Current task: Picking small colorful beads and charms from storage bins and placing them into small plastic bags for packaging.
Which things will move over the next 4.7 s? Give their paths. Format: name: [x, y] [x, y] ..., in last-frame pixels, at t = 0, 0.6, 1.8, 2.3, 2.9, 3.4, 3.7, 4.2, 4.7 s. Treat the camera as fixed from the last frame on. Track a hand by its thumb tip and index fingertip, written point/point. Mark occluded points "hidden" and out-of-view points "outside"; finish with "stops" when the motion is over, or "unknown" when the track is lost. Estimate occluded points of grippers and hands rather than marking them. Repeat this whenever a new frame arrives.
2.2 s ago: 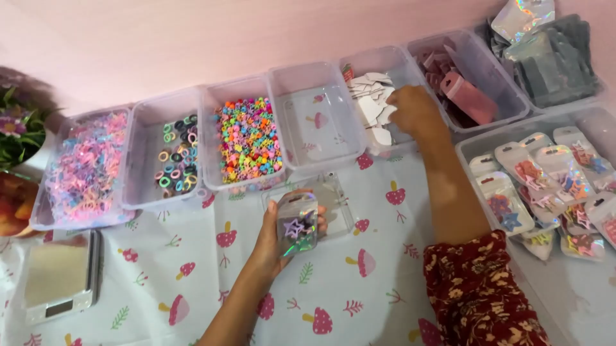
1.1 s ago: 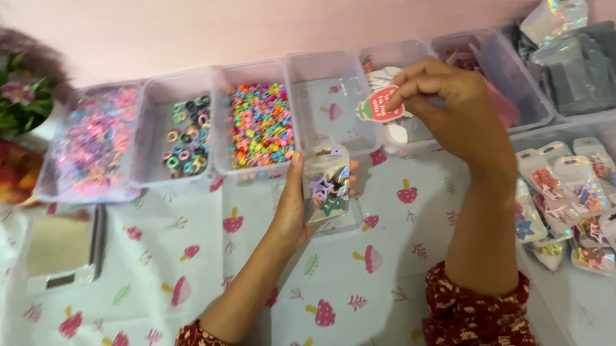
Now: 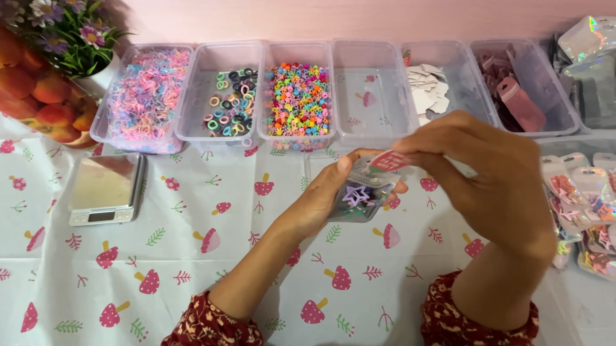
clear pouch of star hair clips: [361, 192] [356, 187] [350, 154] [357, 172] [363, 152] [344, 143] [441, 107] [606, 197] [592, 204]
red strawberry-shaped label: [387, 161] [377, 163] hidden [364, 171] [372, 148] [362, 142] [459, 103] hidden hidden
left hand: [349, 155]/[393, 164] [342, 150]/[386, 152] [350, 153]/[360, 139] [358, 159]/[363, 158] [325, 139]/[326, 118] [319, 162]/[311, 133] [318, 152]/[317, 129] [319, 153]/[317, 131] [379, 158]/[368, 121]
right hand: [407, 148]/[399, 146] [406, 148]/[389, 157] [366, 149]/[351, 146] [369, 164]/[369, 143] [386, 140]/[371, 124] [365, 130]/[358, 104] [473, 86]/[452, 58] outside outside

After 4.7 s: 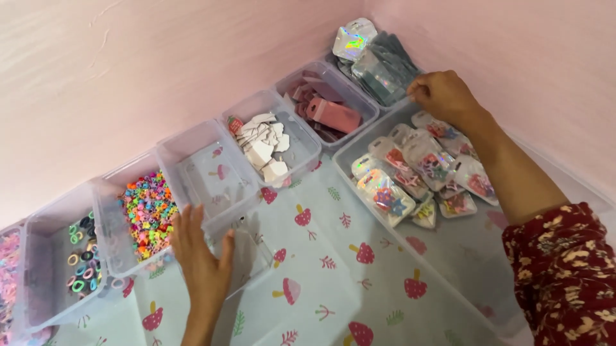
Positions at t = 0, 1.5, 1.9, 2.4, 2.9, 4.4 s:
holographic zip pouch: hidden [171, 280] [159, 286] [179, 295] [179, 293] [170, 316]
left hand: [228, 233]/[200, 208] [155, 285]/[126, 244] [156, 299]/[130, 256] [166, 302]/[149, 263] [161, 300]/[167, 283] [152, 300]/[153, 290]
right hand: [422, 92]/[408, 96] [168, 262]/[156, 254] [164, 263]/[150, 270] [180, 261]/[181, 263] [182, 263]/[187, 267] [173, 269]/[164, 276]

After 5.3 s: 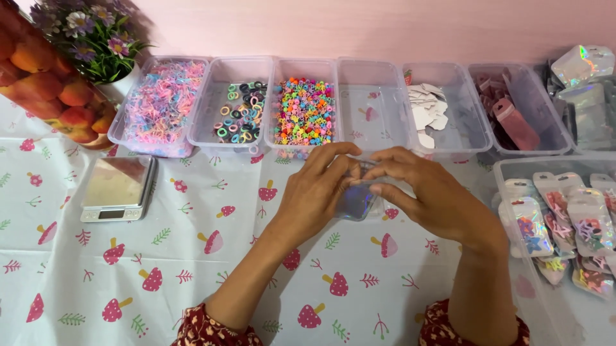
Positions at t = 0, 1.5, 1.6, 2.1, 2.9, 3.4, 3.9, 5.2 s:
holographic zip pouch: [356, 195] [353, 183] [353, 184] [350, 174] [264, 174] stops
purple star bead: hidden hidden hidden hidden hidden [323, 121] [342, 175] [329, 207]
left hand: [353, 176]/[355, 178] [355, 180]/[356, 198] [356, 180]/[364, 196] [346, 172]/[354, 184] [238, 158]/[282, 152] [245, 156]/[284, 151] stops
right hand: [378, 183]/[363, 184] [346, 202]/[339, 210] [346, 203]/[343, 209] [352, 199]/[340, 197] [304, 137]/[296, 124] [315, 131]/[311, 122] [340, 178]/[329, 176] [312, 127]/[302, 113]

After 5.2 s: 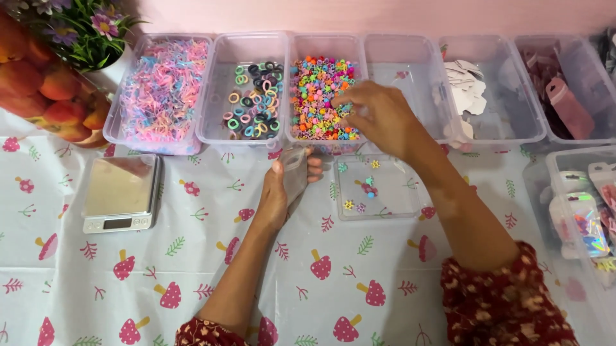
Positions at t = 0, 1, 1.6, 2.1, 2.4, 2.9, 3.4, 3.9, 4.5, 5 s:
holographic zip pouch: [294, 173] [296, 174] [326, 187] [307, 182] stops
orange round bead: hidden hidden hidden hidden hidden hidden hidden [334, 117] [360, 197] [360, 197]
left hand: [272, 159]/[311, 149] [275, 159]/[312, 152] [302, 167]/[345, 164] [281, 164]/[322, 159] [290, 166]/[328, 163] [295, 166]/[331, 164] [292, 164]/[329, 164] stops
right hand: [346, 120]/[334, 104] [373, 165]/[364, 157] [388, 178]/[379, 177] [380, 173]/[373, 169] [361, 125]/[356, 118] [374, 177]/[362, 174] [339, 136]/[328, 126] [338, 123]/[329, 119] [346, 138]/[337, 137] [333, 125]/[326, 124]

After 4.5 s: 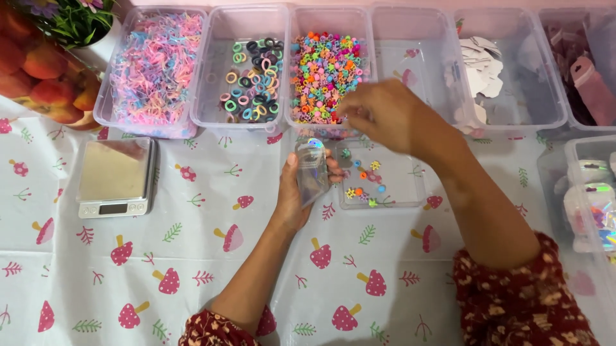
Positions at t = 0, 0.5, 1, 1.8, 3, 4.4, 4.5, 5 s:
holographic zip pouch: [312, 171] [312, 171] [314, 173] [356, 198] [315, 170] [304, 166] [308, 166] [319, 171]
yellow crown bead: [374, 165] [374, 165] [374, 165] hidden [316, 184] hidden hidden hidden
left hand: [290, 151]/[331, 151] [290, 152]/[331, 152] [294, 154]/[333, 152] [336, 185]/[382, 181] [286, 152]/[332, 142] [268, 148]/[322, 140] [273, 148]/[327, 141] [285, 153]/[337, 147]
right hand: [350, 125]/[340, 124] [336, 110]/[329, 108] [366, 160]/[355, 162] [379, 172]/[368, 159] [372, 158]/[362, 150] [356, 165]/[350, 161] [362, 165]/[358, 161] [363, 150]/[353, 145]

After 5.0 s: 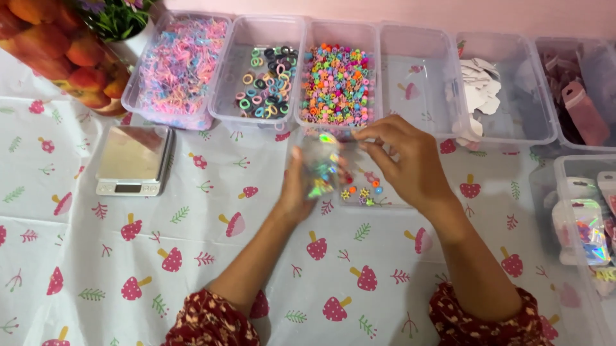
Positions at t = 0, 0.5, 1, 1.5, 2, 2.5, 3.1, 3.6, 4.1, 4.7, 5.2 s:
holographic zip pouch: [321, 165] [308, 159] [337, 174] [319, 164] [313, 162] [315, 161] [346, 183] [328, 171] [347, 181] [333, 173] [359, 190]
yellow star bead: [346, 195] [346, 195] [346, 195] [346, 195] [346, 195] [348, 190] [349, 173] hidden hidden hidden hidden
left hand: [291, 145]/[340, 145] [277, 140]/[326, 138] [311, 149]/[359, 158] [289, 143]/[338, 144] [281, 141]/[331, 137] [282, 141]/[333, 139] [331, 171]/[361, 177] [302, 148]/[350, 153] [333, 163]/[364, 173] [313, 151]/[355, 161] [341, 177]/[378, 187]
right hand: [363, 145]/[354, 139] [362, 172]/[356, 171] [368, 151]/[357, 145] [367, 167]/[357, 161] [359, 189]/[356, 184] [353, 195]/[348, 187] [366, 167]/[353, 152] [363, 183]/[360, 183] [356, 163]/[345, 149] [379, 186]/[374, 186] [378, 167]/[370, 154]

